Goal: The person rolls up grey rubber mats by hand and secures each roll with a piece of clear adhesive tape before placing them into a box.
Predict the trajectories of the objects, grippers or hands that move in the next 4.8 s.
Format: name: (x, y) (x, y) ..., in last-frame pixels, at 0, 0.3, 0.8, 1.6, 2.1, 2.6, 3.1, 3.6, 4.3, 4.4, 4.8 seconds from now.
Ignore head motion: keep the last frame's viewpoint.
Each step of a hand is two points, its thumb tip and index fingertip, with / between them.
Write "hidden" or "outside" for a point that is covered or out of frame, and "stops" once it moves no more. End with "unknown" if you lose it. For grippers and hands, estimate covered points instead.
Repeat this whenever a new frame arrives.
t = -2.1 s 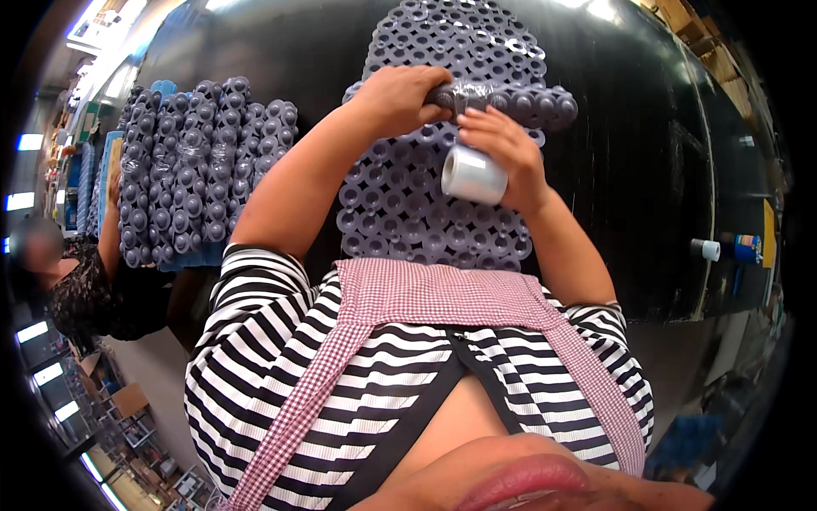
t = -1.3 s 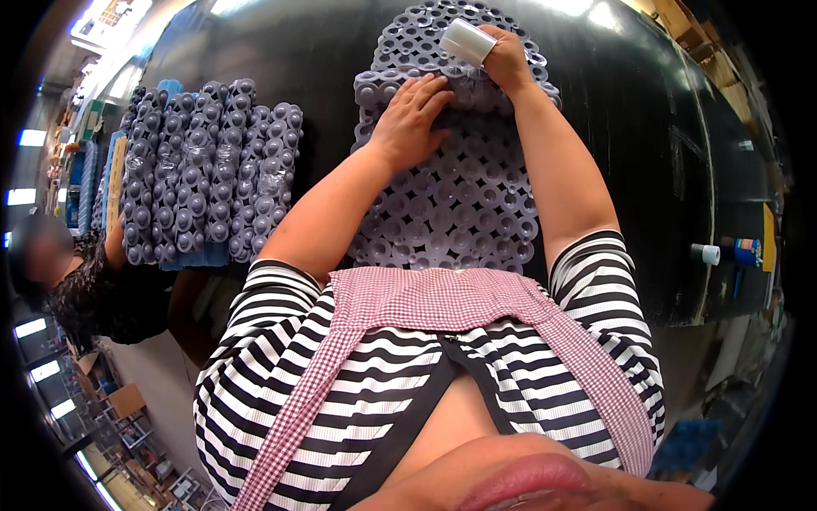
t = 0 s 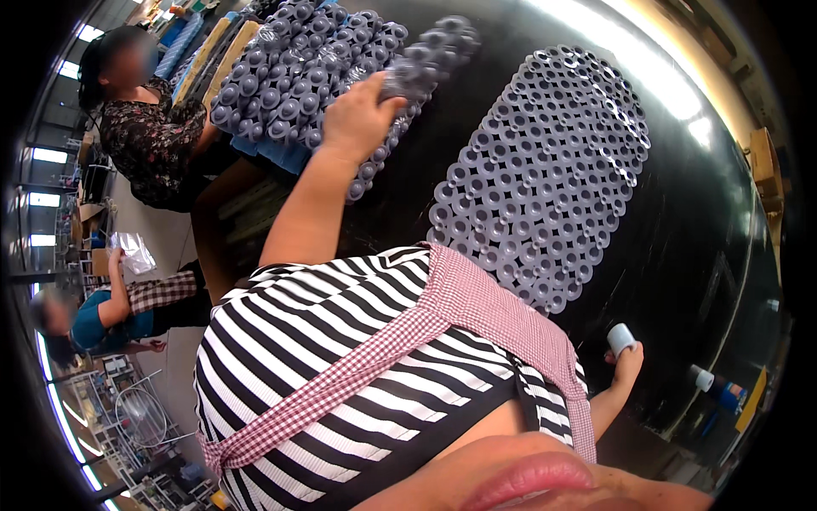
grey rubber mat: (411, 74) (363, 93) (360, 101) stops
grey rubber mat: (543, 172) (543, 172) (533, 215) (528, 220) (531, 221) (530, 217) (535, 210) (541, 205) (564, 163) (570, 151) (582, 123)
left hand: (406, 100)/(387, 74) (359, 115)/(356, 93) (444, 277)/(463, 263) (492, 223)/(478, 218) (495, 224)/(490, 218) (475, 254)/(491, 236) (503, 216)/(504, 204) (514, 216)/(515, 200) (550, 198)/(567, 162) (574, 175)/(576, 139) (613, 101)/(614, 91)
right hand: (626, 342)/(624, 339) (639, 327)/(640, 333) (495, 312)/(508, 293) (536, 261)/(540, 261) (511, 287)/(525, 273) (514, 272)/(529, 267) (535, 243)/(550, 243) (559, 220)/(574, 218) (583, 170)/(590, 148) (597, 157)/(606, 137) (571, 145)/(600, 124)

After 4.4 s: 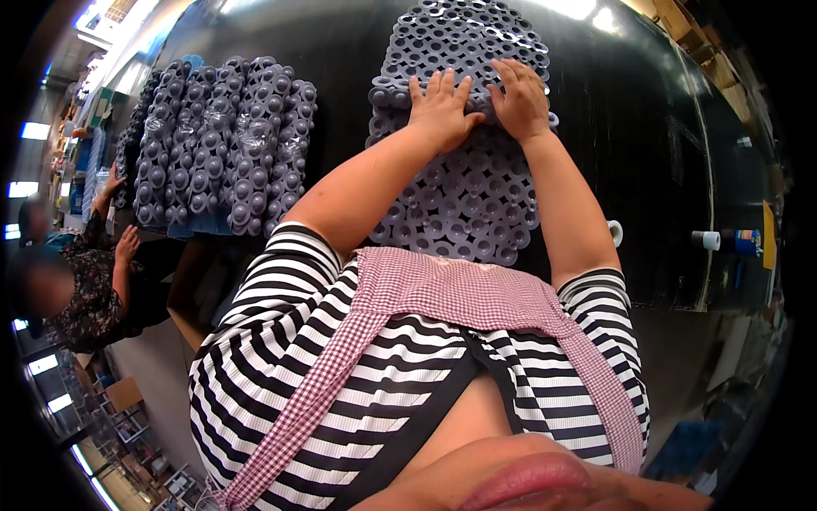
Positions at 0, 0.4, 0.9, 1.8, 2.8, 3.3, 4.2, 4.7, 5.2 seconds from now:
roll of clear tape: (614, 233) (614, 233) (614, 233) (614, 233) (602, 232) (480, 164) (464, 264) (463, 210) (485, 145)
grey rubber mat: (465, 92) (465, 61) (464, 30) (473, 101) (470, 176) (460, 186) (459, 215) (456, 198) (458, 155)
left hand: (480, 112)/(466, 78) (486, 26)/(483, 17) (465, 46)/(465, 10) (454, 102)/(470, 80) (448, 197)/(473, 156) (460, 206)/(458, 144) (464, 168)/(457, 161) (442, 182)/(444, 168) (444, 181)/(450, 137)
right hand: (493, 84)/(492, 61) (465, 86)/(483, 54) (471, 20)/(483, 11) (519, 114)/(505, 83) (612, 231)/(608, 222) (475, 147)/(470, 145) (455, 251)/(490, 177) (465, 200)/(474, 146) (479, 140)/(471, 125)

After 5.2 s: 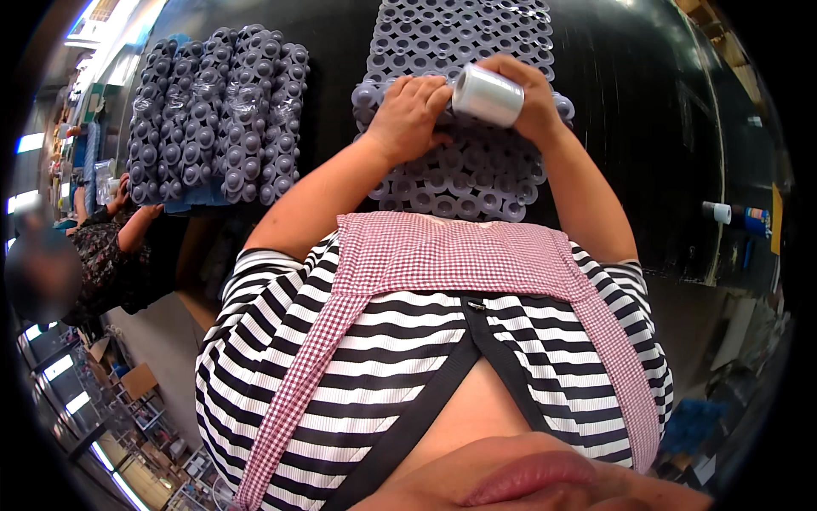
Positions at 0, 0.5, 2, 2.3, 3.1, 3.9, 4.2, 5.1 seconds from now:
roll of clear tape: (488, 96) (467, 87) (500, 51) outside (495, 5) (614, 165) (614, 201) (613, 192)
grey rubber mat: (460, 107) (463, 56) (474, 66) (476, 33) outside outside (220, 55) (209, 113)
grey rubber mat: (460, 147) (460, 147) (460, 147) (460, 147) (460, 147) (460, 147) (460, 147) (452, 126)
left hand: (446, 135)/(451, 89) (444, 42)/(441, 19) (456, 79)/(460, 66) (470, 55)/(465, 12) outside outside (237, 74)/(201, 59) (408, 219)/(416, 199)
right hand: (481, 90)/(473, 75) (464, 84)/(460, 48) (487, 57)/(487, 48) outside (487, 6)/outside (617, 166)/(614, 159) (621, 201)/(616, 200) (476, 236)/(475, 211)

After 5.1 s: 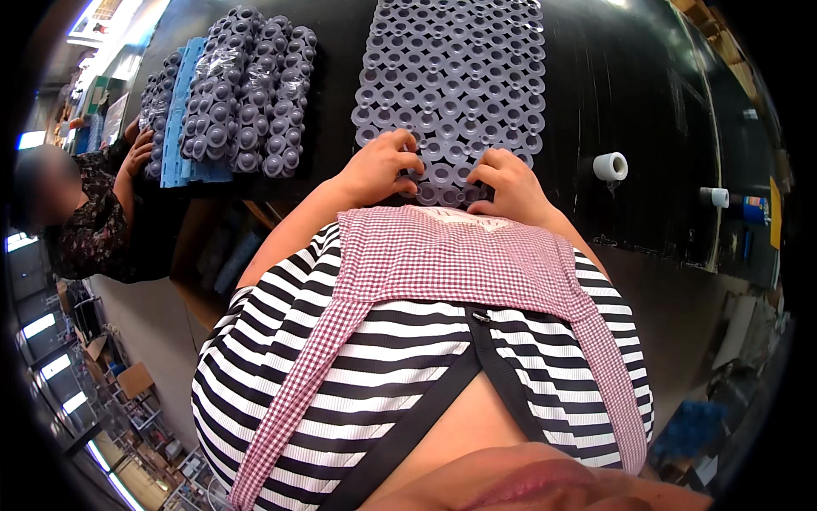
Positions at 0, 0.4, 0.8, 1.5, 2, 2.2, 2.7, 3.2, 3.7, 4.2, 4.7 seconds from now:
grey rubber mat: (452, 89) (453, 96) (451, 102) (451, 104) (452, 96) (451, 98) (456, 94) (459, 77) (465, 49) (467, 21) outside
left hand: (410, 191)/(417, 171) (416, 197)/(423, 174) (427, 158)/(417, 158) (432, 139)/(425, 137) (431, 150)/(438, 131) (429, 136)/(437, 124) (437, 120)/(441, 95) (448, 74)/(453, 62) (475, 43)/(466, 18) (466, 21)/(467, 7) (453, 7)/outside
right hand: (477, 208)/(476, 182) (474, 205)/(473, 181) (479, 178)/(479, 173) (468, 171)/(467, 158) (472, 133)/(479, 124) (473, 161)/(473, 144) (486, 107)/(483, 94) (482, 101)/(483, 68) (484, 70)/(486, 42) (485, 14)/(493, 0) (482, 6)/outside

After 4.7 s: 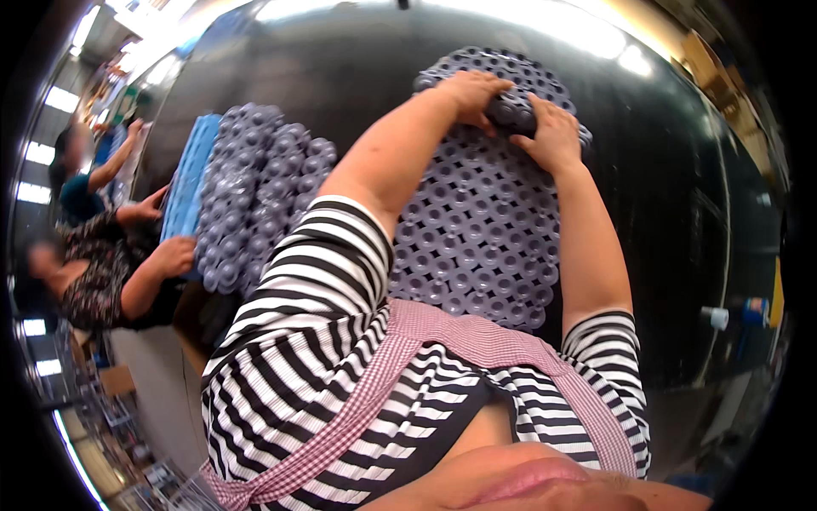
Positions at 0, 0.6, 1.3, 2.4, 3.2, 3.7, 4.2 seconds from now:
roll of clear tape: (605, 331) (605, 331) (605, 331) (605, 331) (625, 305) (512, 246) (483, 322)
grey rubber mat: (508, 110) (563, 22) (469, 280) (499, 241) (499, 241) (483, 250) (489, 278)
left hand: (486, 129)/(510, 85) outside (438, 289)/(459, 256) (498, 256)/(515, 240) (490, 254)/(507, 230) (491, 274)/(496, 202) (508, 237)/(506, 228)
right hand: (516, 134)/(533, 95) (608, 2)/outside (507, 304)/(507, 262) (633, 283)/(640, 269) (589, 282)/(589, 258) (509, 229)/(500, 220) (473, 304)/(532, 244)

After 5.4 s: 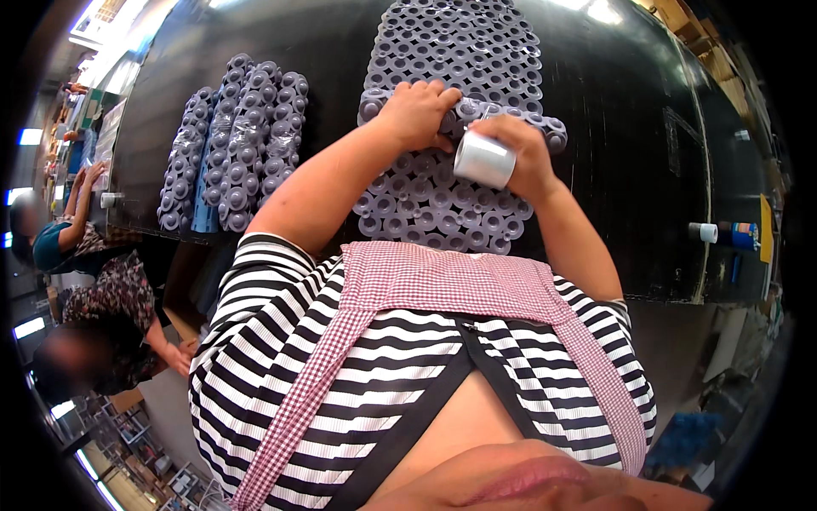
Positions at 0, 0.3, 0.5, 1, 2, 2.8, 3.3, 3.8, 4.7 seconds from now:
roll of clear tape: (485, 160) (465, 160) (475, 80) (484, 7) (490, 44) (482, 38) (595, 235) (590, 223) (586, 234)
grey rubber mat: (465, 120) (471, 90) (471, 63) (469, 30) (467, 58) (480, 20) (348, 36) (225, 136) (220, 161)
left hand: (441, 143)/(452, 96) (449, 89)/(449, 57) (449, 50)/(448, 40) (448, 49)/(454, 14) (453, 92)/(464, 76) (475, 32)/(489, 20) (367, 63)/(336, 37) (226, 143)/(225, 146) (408, 251)/(405, 240)
right hand: (476, 152)/(472, 131) (464, 146)/(464, 105) (466, 77)/(464, 53) (482, 9)/(474, 9) (483, 43)/(477, 38) (486, 40)/(477, 37) (600, 233)/(597, 229) (596, 221)/(592, 221) (468, 268)/(469, 256)

